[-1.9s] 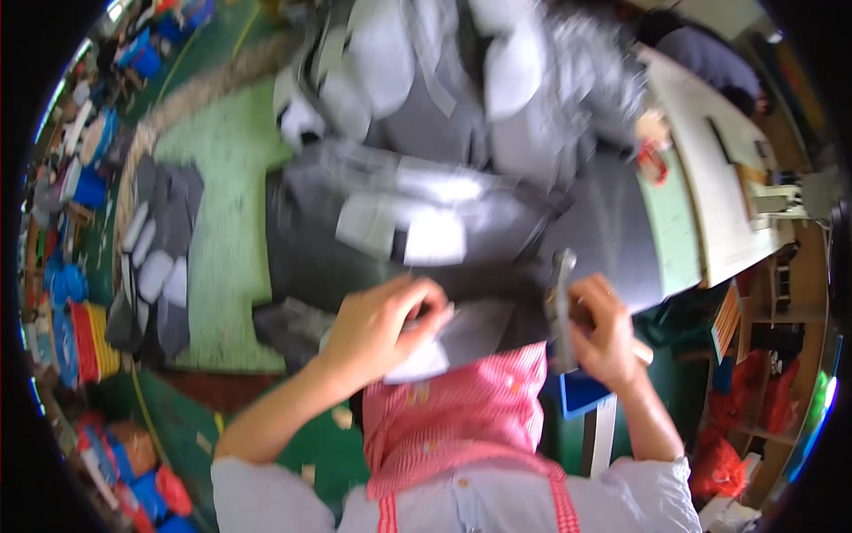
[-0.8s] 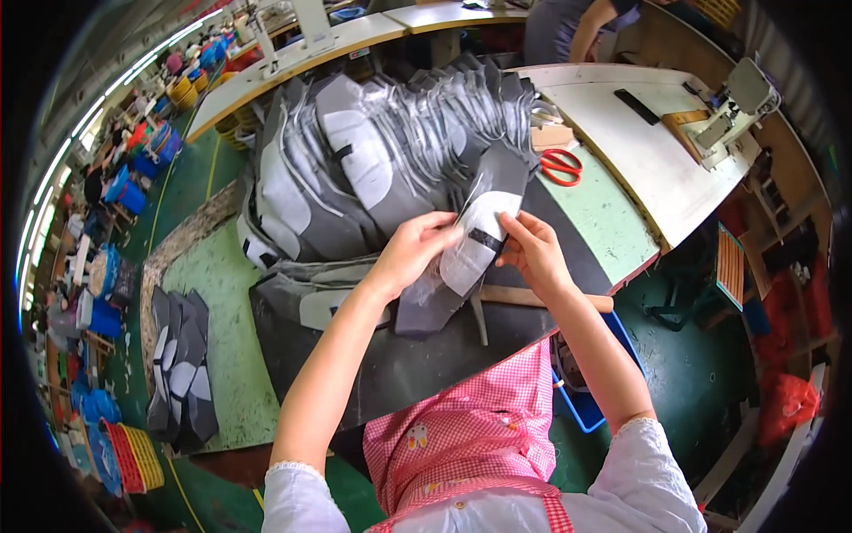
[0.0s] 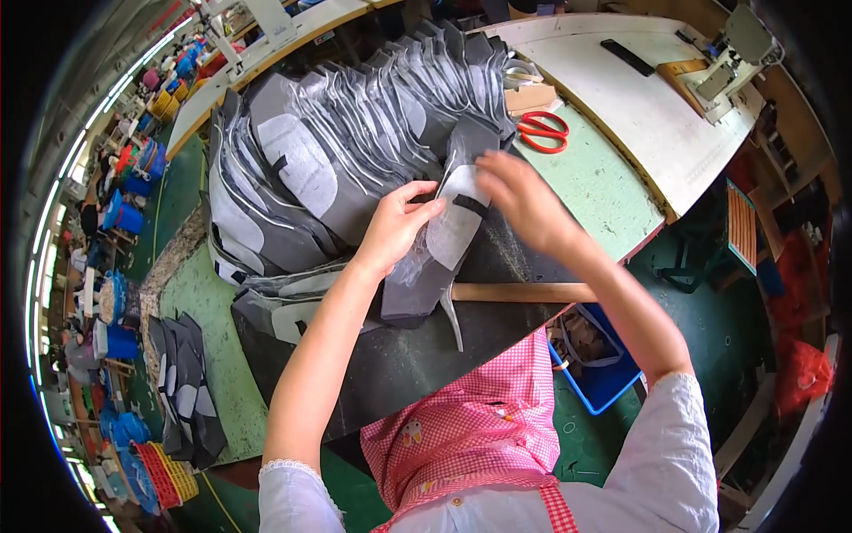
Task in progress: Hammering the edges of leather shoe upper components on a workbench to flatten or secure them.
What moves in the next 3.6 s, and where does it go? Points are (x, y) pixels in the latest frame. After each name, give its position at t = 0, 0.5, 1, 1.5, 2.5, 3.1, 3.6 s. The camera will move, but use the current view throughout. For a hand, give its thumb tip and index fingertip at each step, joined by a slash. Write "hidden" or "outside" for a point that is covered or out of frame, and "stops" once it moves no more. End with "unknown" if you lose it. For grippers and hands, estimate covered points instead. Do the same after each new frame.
grey leather shoe upper with white patch: (447, 229) (452, 227) (457, 226) (449, 262) (369, 399) (366, 407) (371, 397)
left hand: (445, 203)/(443, 189) (440, 202)/(448, 192) (447, 213)/(448, 194) (434, 256)/(444, 228) (350, 399)/(345, 384) (353, 400)/(348, 385) (345, 399)/(345, 386)
right hand: (481, 197)/(482, 169) (503, 216)/(467, 209) (500, 146)/(473, 143) (475, 170)/(449, 166) (400, 365)/(396, 355) (410, 354)/(398, 349) (483, 296)/(482, 268)

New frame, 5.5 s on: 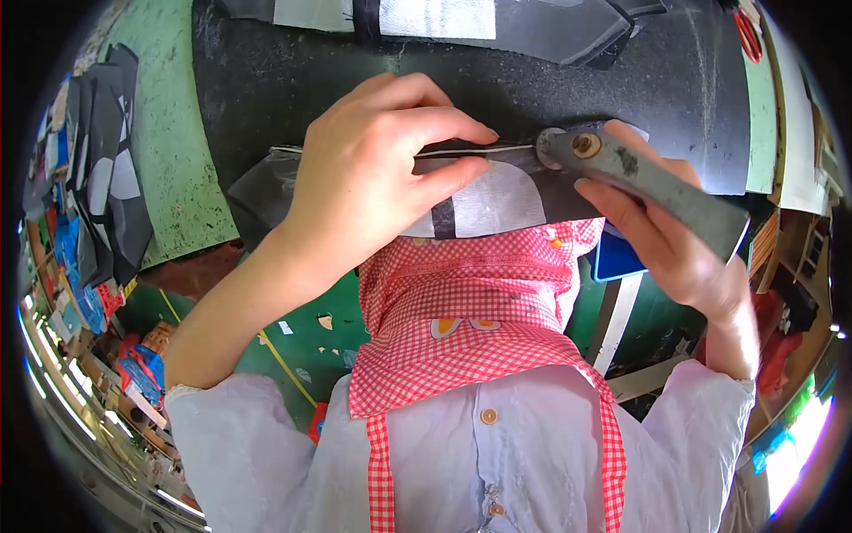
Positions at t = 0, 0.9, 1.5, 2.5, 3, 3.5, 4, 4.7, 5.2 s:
hammer with wooden handle: (623, 171) (612, 173) (621, 151) (526, 137) (471, 168) (654, 141) (593, 143) (527, 202) (516, 191)
grey leather shoe upper with white patch: (446, 193) (446, 196) (446, 201) (426, 210) (414, 221) (539, 175) (525, 190) (499, 201) (489, 197)
left hand: (456, 163)/(476, 130) (440, 166)/(458, 138) (429, 185)/(460, 163) (366, 190)/(373, 170) (331, 199)/(335, 172) (446, 166)/(455, 154) (410, 169)/(423, 152) (372, 170)/(382, 149) (371, 181)/(374, 163)
right hand: (594, 207)/(576, 162) (562, 206)/(556, 155) (547, 193)/(553, 165) (469, 191)/(454, 137) (418, 203)/(422, 169) (565, 165)/(545, 111) (524, 196)/(504, 118) (485, 209)/(479, 185) (457, 202)/(461, 173)

